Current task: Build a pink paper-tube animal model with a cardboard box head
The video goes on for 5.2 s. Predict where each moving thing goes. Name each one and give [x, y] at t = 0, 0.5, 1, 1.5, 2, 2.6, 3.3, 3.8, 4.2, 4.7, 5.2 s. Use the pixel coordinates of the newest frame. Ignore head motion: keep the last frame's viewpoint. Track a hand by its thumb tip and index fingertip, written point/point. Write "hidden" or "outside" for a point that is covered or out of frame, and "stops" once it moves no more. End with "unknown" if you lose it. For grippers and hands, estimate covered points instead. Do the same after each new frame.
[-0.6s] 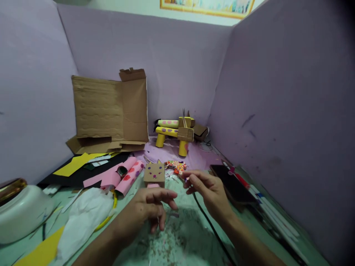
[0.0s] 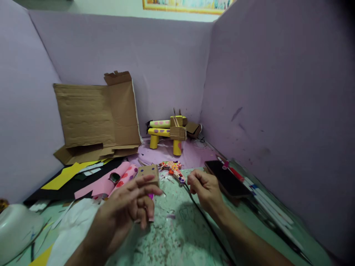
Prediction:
pink tube animal with cardboard box head: [149, 180] [149, 180] [138, 191] [148, 199] [162, 185] [150, 191] [126, 180] [151, 182] [153, 185] [144, 186] [161, 182]
left hand: [146, 192]/[157, 180] [126, 173]/[121, 171] [145, 177]/[148, 180] [150, 182]/[151, 170] [159, 213]/[158, 179] [162, 194]/[156, 164] [131, 174]/[130, 161] [140, 179]/[140, 169] [127, 173]/[131, 164] [115, 167]/[131, 160] [147, 171]/[142, 167]
right hand: [187, 177]/[189, 191] [171, 197]/[169, 184] [153, 176]/[155, 176] [174, 178]/[169, 167] [180, 186]/[179, 158] [171, 195]/[173, 165] [173, 205]/[164, 167] [153, 217]/[156, 192] [149, 224]/[153, 196] [175, 170]/[161, 188] [153, 213]/[163, 169]

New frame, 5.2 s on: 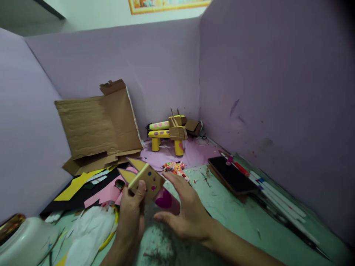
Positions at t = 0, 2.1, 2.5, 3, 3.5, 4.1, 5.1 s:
pink tube animal with cardboard box head: [153, 189] [179, 179] [175, 187] [164, 196] [166, 193] [173, 185] [154, 190]
left hand: [146, 177]/[143, 173] [126, 185]/[130, 185] [114, 182]/[117, 182] [125, 187]/[124, 193] [116, 182]/[116, 190] [128, 190]/[127, 182] [136, 183]/[142, 175]
right hand: [154, 218]/[161, 173] [181, 171]/[172, 169] [179, 181]/[173, 174] [173, 192]/[166, 183] [174, 188]/[167, 180] [184, 179]/[176, 169] [181, 166]/[172, 170]

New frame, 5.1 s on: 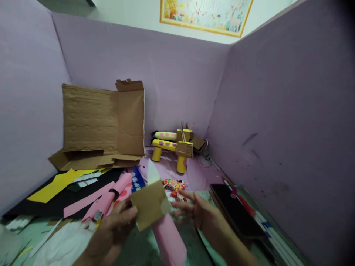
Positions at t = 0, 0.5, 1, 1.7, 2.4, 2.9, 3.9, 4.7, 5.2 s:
pink tube animal with cardboard box head: [158, 218] [141, 200] [152, 215] hidden hidden [157, 253] stops
floral patterned hot glue gun: [174, 186] [175, 185] [194, 179] [189, 194] [187, 196] [192, 189] [193, 192] [196, 195] [196, 197]
left hand: [140, 207]/[146, 193] [126, 191]/[127, 180] [141, 195]/[147, 193] [172, 200]/[179, 202] [171, 193]/[176, 199] [170, 194]/[171, 206] [179, 200]/[178, 200] [171, 201]/[175, 207] [162, 195]/[163, 197]
right hand: [192, 193]/[178, 193] [175, 194]/[181, 197] [200, 190]/[199, 199] [188, 193]/[196, 220] [189, 192]/[184, 219] [196, 195]/[190, 220] [196, 197]/[190, 229] [201, 203]/[194, 228] [198, 196]/[193, 221]

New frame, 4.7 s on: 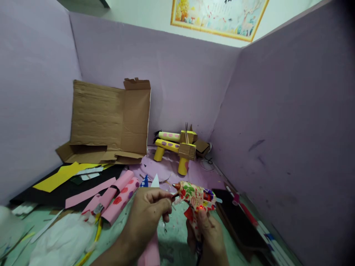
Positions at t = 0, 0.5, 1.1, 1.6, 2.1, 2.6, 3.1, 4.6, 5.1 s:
floral patterned hot glue gun: [196, 197] [196, 200] [192, 195] [193, 204] [193, 196] [180, 208] [199, 196] [195, 201] [193, 208]
left hand: [171, 201]/[174, 208] [161, 194]/[162, 197] [175, 194]/[175, 203] [168, 211]/[171, 216] [176, 203]/[173, 210] [168, 211]/[178, 205] [167, 231]/[170, 260] [178, 210]/[174, 201] [190, 226]/[183, 203]
right hand: [200, 206]/[192, 231] [198, 198]/[191, 224] [194, 203]/[192, 226] [193, 216]/[194, 233] [196, 204]/[192, 229] [184, 201]/[177, 231] [199, 194]/[194, 210] [198, 209]/[203, 237] unknown

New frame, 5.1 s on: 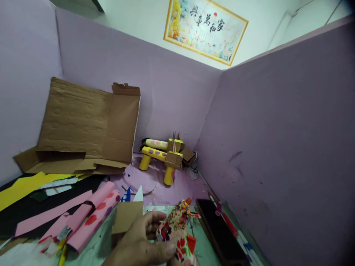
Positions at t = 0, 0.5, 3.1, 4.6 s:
floral patterned hot glue gun: [177, 223] [163, 221] [172, 212] [166, 223]
left hand: [173, 245]/[167, 218] [164, 233]/[159, 221] [145, 206]/[150, 191] [156, 211]/[159, 222]

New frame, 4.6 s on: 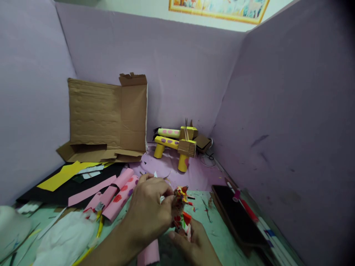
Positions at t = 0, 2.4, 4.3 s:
floral patterned hot glue gun: [180, 206] [184, 198] [187, 198]
crumpled white tissue: [65, 238] hidden [88, 204]
right hand: [168, 232]/[170, 229] [172, 219]/[178, 223] [175, 218]/[180, 225]

